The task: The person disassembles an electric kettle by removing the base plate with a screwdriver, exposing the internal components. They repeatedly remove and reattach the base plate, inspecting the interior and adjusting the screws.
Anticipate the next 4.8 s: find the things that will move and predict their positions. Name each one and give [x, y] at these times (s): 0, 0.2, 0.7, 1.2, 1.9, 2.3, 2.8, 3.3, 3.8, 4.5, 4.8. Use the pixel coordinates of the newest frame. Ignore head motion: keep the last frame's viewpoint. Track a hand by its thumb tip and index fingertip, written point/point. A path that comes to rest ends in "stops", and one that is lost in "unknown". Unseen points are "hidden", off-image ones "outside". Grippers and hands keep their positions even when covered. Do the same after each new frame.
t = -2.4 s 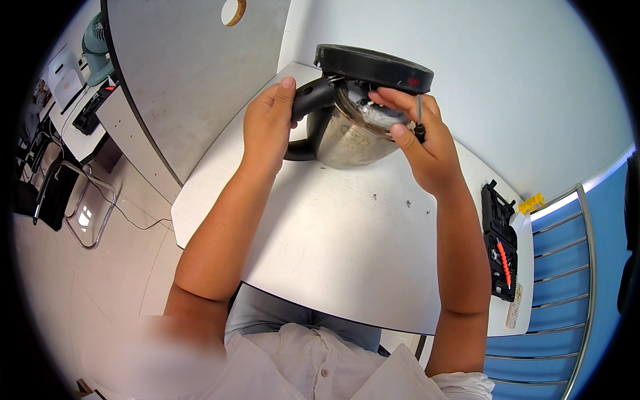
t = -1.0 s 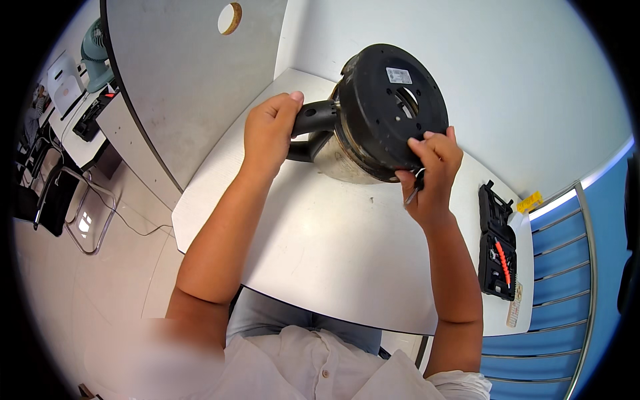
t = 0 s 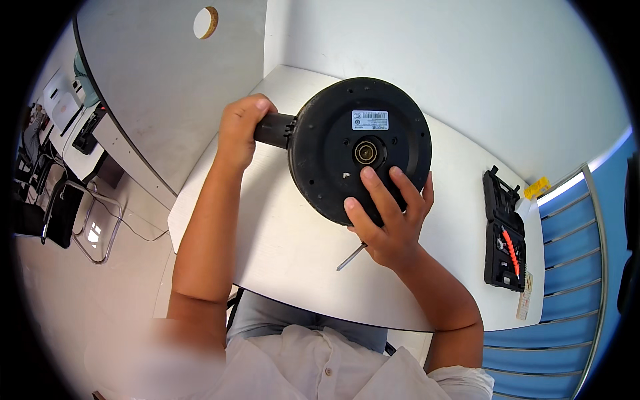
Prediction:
steel electric kettle with black handle: [282, 134] [284, 132] [318, 152] [319, 154] [293, 140] [290, 141] [289, 137] [287, 133] stops
round black kettle base plate: [361, 150] [364, 151] [385, 146] [384, 154] [371, 160] [371, 161] [372, 156] [372, 151] [378, 148] [351, 124] [348, 128]
screwdriver with black handle: [357, 252] [357, 252] [390, 236] [383, 244] [357, 254] [360, 253] [355, 246] [366, 246] [372, 250] [318, 244] [314, 252]
left hand: [263, 99]/[272, 120] [265, 99]/[274, 119] [286, 101]/[289, 125] [289, 106]/[288, 127] [274, 104]/[278, 126] [272, 105]/[277, 126] [271, 103]/[277, 124] [268, 100]/[276, 123] [269, 100]/[277, 121] [242, 96]/[263, 103] [244, 97]/[265, 102]
right hand: [347, 213]/[345, 208] [349, 213]/[345, 207] [373, 220]/[364, 196] [369, 226]/[362, 203] [349, 220]/[343, 211] [344, 232]/[345, 207] [341, 224]/[345, 198] [352, 219]/[355, 195] [362, 214]/[363, 203] [324, 196]/[327, 183] [320, 203]/[321, 191]

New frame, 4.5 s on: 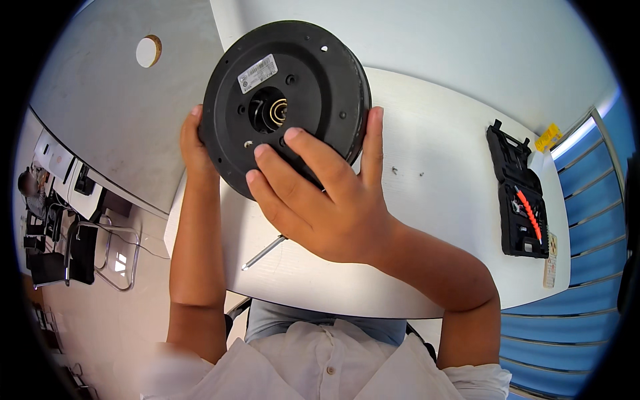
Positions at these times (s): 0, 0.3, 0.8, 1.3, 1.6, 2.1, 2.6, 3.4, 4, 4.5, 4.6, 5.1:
steel electric kettle with black handle: [242, 130] [242, 129] [241, 128] [288, 145] [298, 113] [288, 116] [286, 123] [302, 122] [305, 123] [309, 123] [311, 122] [319, 123]
round black kettle base plate: [283, 108] [283, 113] [319, 111] [314, 86] [276, 44] [270, 38] [279, 42] [305, 44] [309, 43] [319, 45] [322, 47] [332, 48]
screwdriver with black handle: [272, 246] [271, 255] [334, 214] [357, 172] [325, 29] [302, 72] [316, 93] [369, 110] [367, 112] [364, 122] [361, 122] [388, 112]
left hand: [197, 108]/[220, 108] [199, 108]/[222, 106] [210, 105]/[230, 119] [224, 101]/[241, 121] [208, 96]/[227, 109] [202, 97]/[232, 109] [243, 98]/[262, 121] [259, 107]/[272, 126] [268, 109]/[278, 127] [259, 106]/[272, 128] [258, 104]/[270, 129] [256, 101]/[266, 128]
right hand: [273, 192]/[268, 180] [271, 201]/[266, 189] [330, 183]/[308, 160] [347, 149]/[303, 109] [317, 39]/[317, 17] [273, 77]/[267, 59] [305, 102]/[311, 70] [353, 120]/[344, 84] [354, 113]/[344, 82] [366, 109]/[347, 85] [370, 105]/[349, 85] [393, 109]/[360, 84]

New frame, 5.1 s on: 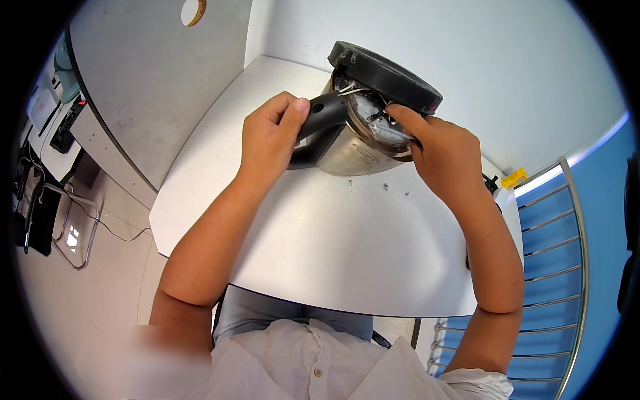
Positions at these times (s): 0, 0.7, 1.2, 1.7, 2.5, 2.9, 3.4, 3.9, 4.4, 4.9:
steel electric kettle with black handle: [355, 135] [352, 136] [354, 131] [352, 132] [360, 134] [363, 132] [365, 129] [359, 134] [342, 146] [332, 149]
round black kettle base plate: [385, 77] [383, 74] [376, 70] [376, 74] [387, 81] [406, 80] [435, 77] [426, 108] [400, 124] [393, 128]
screwdriver with black handle: [411, 140] [411, 129] [407, 126] [406, 145] [445, 162] [453, 134] [468, 154] [452, 207] [423, 221] [409, 223]
left hand: [305, 99]/[300, 127] [306, 99]/[304, 124] [290, 90]/[292, 118] [293, 91]/[294, 119] [302, 98]/[297, 126] [302, 99]/[298, 125] [309, 103]/[302, 127] [307, 104]/[303, 124] [309, 104]/[303, 126] [296, 105]/[294, 125]
right hand: [413, 138]/[396, 112] [400, 126]/[391, 104] [407, 120]/[391, 103] [404, 123]/[399, 119] [418, 134]/[428, 118] [424, 122]/[437, 86] [433, 127]/[467, 92] [424, 177]/[466, 149] [408, 191]/[439, 175] [388, 196]/[405, 175]

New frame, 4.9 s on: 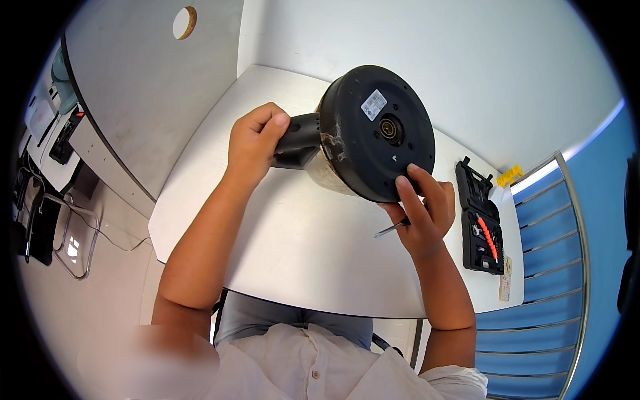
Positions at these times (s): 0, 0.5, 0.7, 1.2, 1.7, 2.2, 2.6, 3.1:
steel electric kettle with black handle: [322, 155] [344, 153] [349, 149] [352, 150] [337, 156] [332, 157] [331, 162] [339, 163]
round black kettle base plate: [380, 132] [402, 133] [408, 127] [409, 129] [390, 135] [388, 136] [387, 153] [395, 155]
screwdriver with black handle: [400, 224] [421, 219] [434, 206] [433, 208] [403, 216] [395, 219] [370, 221] [382, 222]
left hand: [286, 114]/[285, 133] [305, 123]/[299, 139] [312, 124]/[305, 140] [320, 126]/[308, 142] [310, 125]/[301, 140] [308, 128]/[300, 141] [310, 137]/[298, 148] [324, 149]/[305, 157]
right hand: [379, 199]/[394, 178] [390, 202]/[416, 165] [403, 193]/[428, 158] [400, 198]/[425, 162] [375, 198]/[400, 164] [376, 197]/[387, 159] [363, 205]/[366, 162] [371, 204]/[385, 161]

